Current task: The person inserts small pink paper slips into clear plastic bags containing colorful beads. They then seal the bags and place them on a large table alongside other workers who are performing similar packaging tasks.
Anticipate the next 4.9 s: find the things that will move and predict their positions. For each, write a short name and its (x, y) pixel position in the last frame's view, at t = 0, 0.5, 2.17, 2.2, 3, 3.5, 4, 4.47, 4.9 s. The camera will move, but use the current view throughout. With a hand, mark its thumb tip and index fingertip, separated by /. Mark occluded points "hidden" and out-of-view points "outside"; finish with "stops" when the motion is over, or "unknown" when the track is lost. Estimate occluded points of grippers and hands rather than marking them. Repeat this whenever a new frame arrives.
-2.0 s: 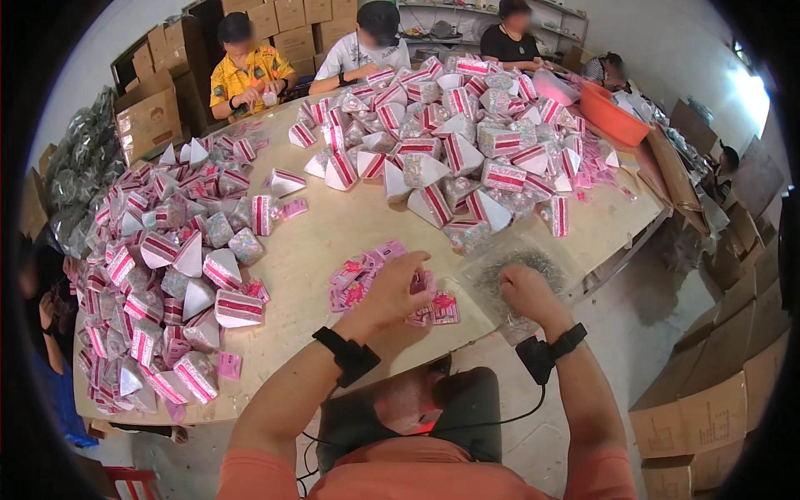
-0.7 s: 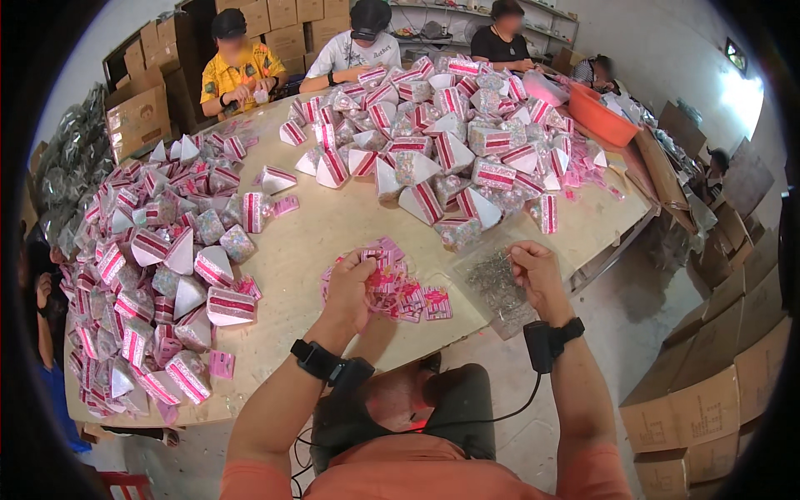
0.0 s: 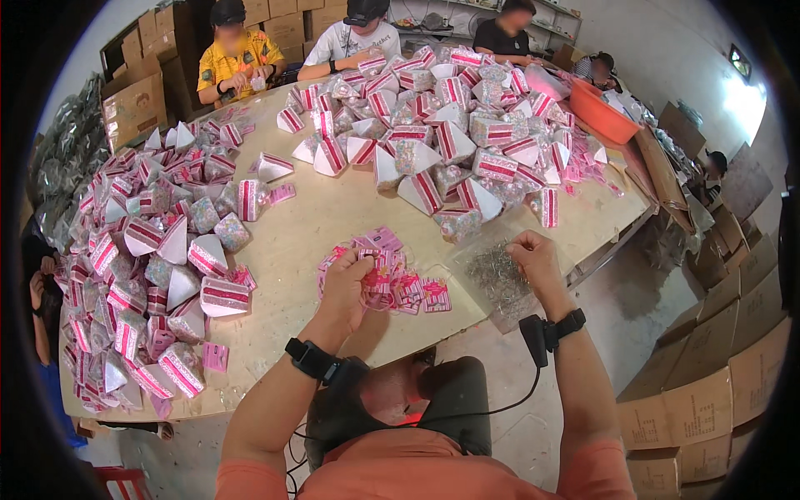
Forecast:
pink paper tag with string: (366, 260) (366, 263) (371, 268) (371, 268) (370, 268) (372, 277) (374, 292) (382, 316) (393, 337)
small metal pin: hidden hidden (502, 248) (503, 248) (513, 254) (453, 306) (423, 326) (411, 308) (405, 312)
left hand: (370, 257)/(377, 249) (370, 260)/(376, 254) (375, 265)/(382, 256) (376, 265)/(382, 257) (378, 269)/(385, 260) (380, 277)/(380, 266) (380, 288)/(378, 277) (387, 323)/(376, 300) (391, 323)/(386, 323)
right hand: (509, 248)/(511, 252) (511, 243)/(513, 249) (516, 253)/(511, 238) (516, 253)/(511, 239) (521, 244)/(519, 246) (461, 294)/(462, 289) (432, 320)/(430, 316) (419, 309)/(419, 303) (415, 310)/(411, 304)

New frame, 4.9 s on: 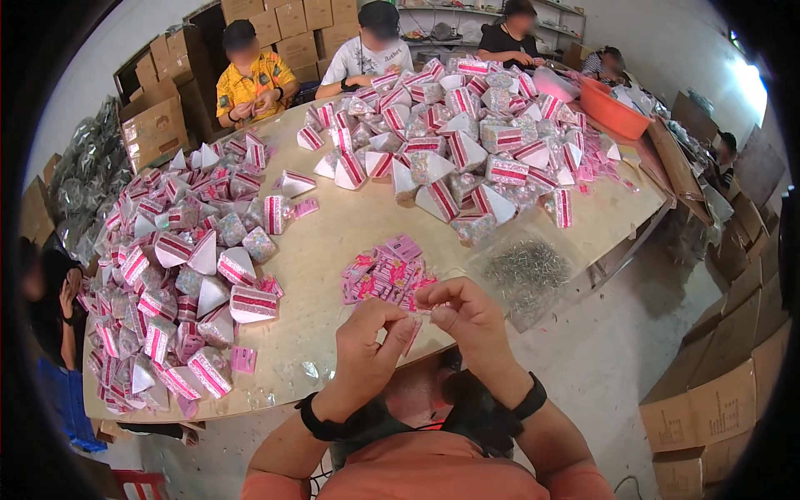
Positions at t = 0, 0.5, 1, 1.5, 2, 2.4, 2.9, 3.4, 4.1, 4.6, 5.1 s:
pink paper tag with string: (411, 335) (436, 378) (436, 386) hidden hidden hidden hidden (515, 374) (491, 383) (416, 392) (405, 385)
small metal pin: (422, 311) (414, 349) (408, 352) (409, 348) (412, 347) (447, 339) (483, 348) (494, 335) (462, 346) (367, 359) (354, 357)
pink and white cake-slice ornament: (474, 227) (474, 227) (474, 227) (474, 227) (474, 227) (474, 227) (463, 214) (456, 239) (361, 275) (353, 327) (335, 341)
left hand: (410, 321)/(405, 322) (415, 352)/(417, 313) (400, 360)/(397, 345) (407, 343)/(395, 349) (408, 334)/(402, 353) (440, 303)/(427, 315) (488, 214)/(458, 205) (468, 222)/(450, 225) (339, 279)/(367, 260) (315, 319)/(341, 301) (297, 329)/(344, 313)
right hand: (432, 309)/(429, 304) (414, 345)/(410, 350) (415, 348)/(415, 355) (414, 353)/(415, 341) (419, 355)/(419, 344) (453, 350)/(452, 335) (488, 350)/(484, 346) (500, 337)/(493, 336) (467, 345)/(459, 343) (377, 362)/(368, 360) (363, 360)/(353, 355)

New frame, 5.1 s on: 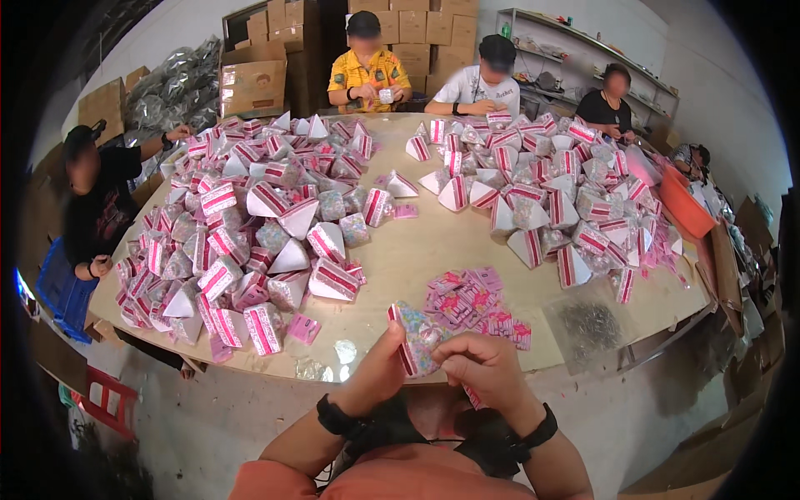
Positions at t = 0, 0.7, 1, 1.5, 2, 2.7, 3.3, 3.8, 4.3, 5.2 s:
pink paper tag with string: (474, 395) hidden hidden hidden hidden hidden hidden hidden hidden (301, 218)
small metal pin: (436, 359) (409, 339) (406, 338) hidden hidden hidden hidden hidden hidden hidden
pink and white cake-slice ornament: (419, 340) (373, 313) (367, 313) (368, 312) (373, 313) (373, 314) (374, 317) (380, 317) (397, 319) (273, 203)
left hand: (389, 318)/(430, 318) (371, 333)/(362, 286) (372, 337)/(352, 285) (378, 339)/(349, 286) (387, 342)/(350, 288) (392, 346)/(349, 290) (396, 350)/(351, 294) (404, 348)/(357, 294) (414, 350)/(374, 298) (280, 219)/(269, 203)
right hand: (444, 363)/(435, 356) (420, 347)/(413, 337) (415, 343)/(410, 333) (424, 345)/(418, 337) (426, 349)/(421, 343) (430, 349)/(428, 347) (427, 351)/(429, 350) (429, 348)/(431, 346) (433, 340)/(435, 333) (455, 339)/(452, 344)

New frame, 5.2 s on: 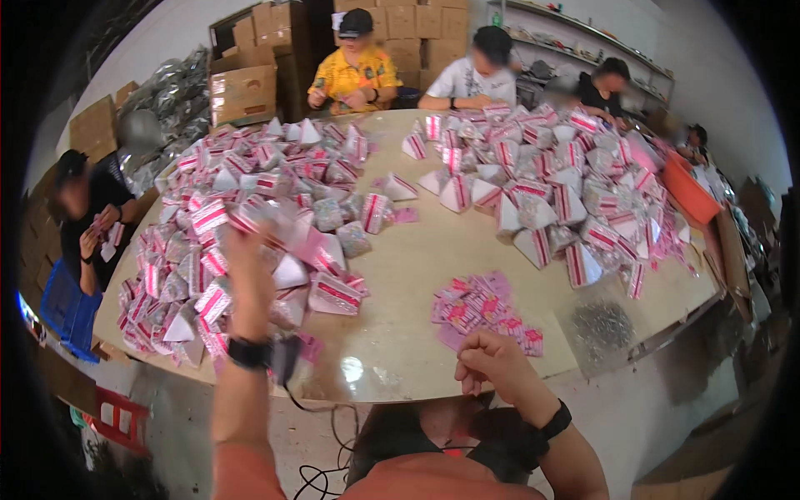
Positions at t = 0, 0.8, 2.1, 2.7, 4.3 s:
pink paper tag with string: hidden (451, 291) (459, 316) (462, 329) (490, 352)
left hand: (276, 235)/(263, 219) (453, 301)/(446, 275) (472, 326)/(472, 306) (474, 342)/(475, 322) (482, 358)/(485, 344)
right hand: (466, 352)/(464, 356) (598, 340)/(598, 331) (609, 315)/(609, 314) (606, 323)/(607, 322) (606, 307)/(604, 313)

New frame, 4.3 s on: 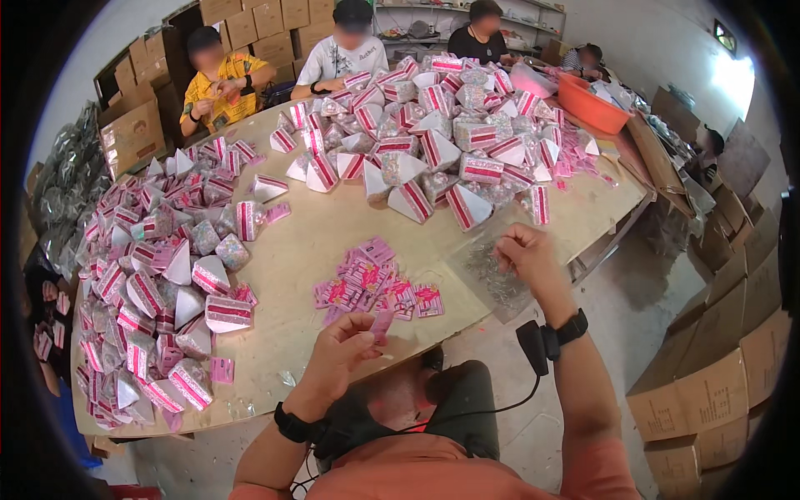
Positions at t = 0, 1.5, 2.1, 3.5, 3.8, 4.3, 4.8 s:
pink paper tag with string: (380, 326) (380, 340) (374, 360) (398, 399) (399, 402) hidden hidden
small metal pin: (496, 251) (457, 283) (402, 318) (379, 368) (381, 361) (372, 347) (378, 337)
left hand: (371, 335)/(374, 319) (368, 344)/(375, 329) (344, 350)/(378, 344) (376, 367)/(381, 338) (375, 376)/(383, 342) (372, 348)/(361, 344) (377, 328)/(370, 339)
right hand: (501, 242)/(501, 249) (463, 274)/(464, 276) (411, 312)/(410, 314) (382, 365)/(381, 375) (382, 364)/(382, 374) (380, 353)/(376, 327) (384, 342)/(385, 336)

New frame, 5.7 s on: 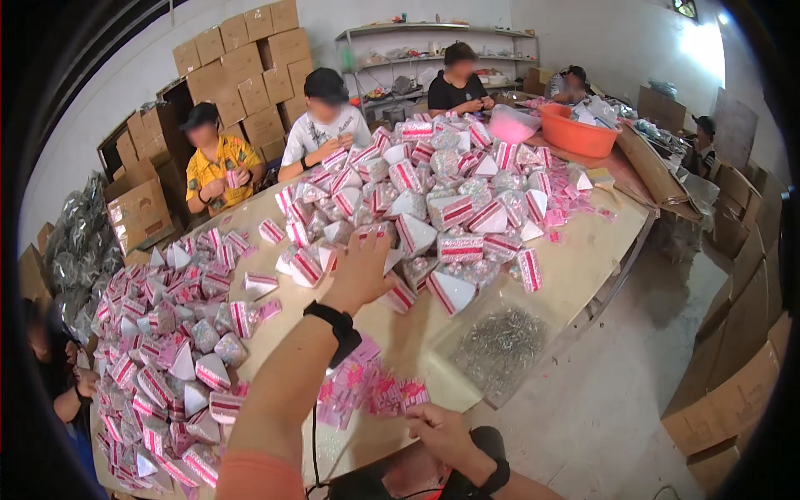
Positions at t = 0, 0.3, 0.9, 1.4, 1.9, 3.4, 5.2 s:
pink paper tag with string: hidden hidden (410, 473) hidden hidden hidden (163, 357)
small metal pin: (408, 421) (409, 417) (364, 425) (299, 442) (274, 449) hidden hidden
pink and white cake-slice ornament: (371, 237) (365, 233) (311, 385) (247, 440) (221, 446) (224, 442) (125, 344)
left hand: (387, 282)/(384, 240) (371, 256)/(357, 227) (281, 383)/(327, 365) (261, 446)/(274, 393) (259, 456)/(248, 402) (277, 453)/(235, 407) (121, 345)/(143, 336)
right hand: (407, 422)/(406, 414) (410, 417)/(408, 413) (367, 427)/(361, 422) (306, 447)/(300, 434) (282, 454)/(276, 442) (299, 447)/(284, 442) (370, 416)/(368, 416)

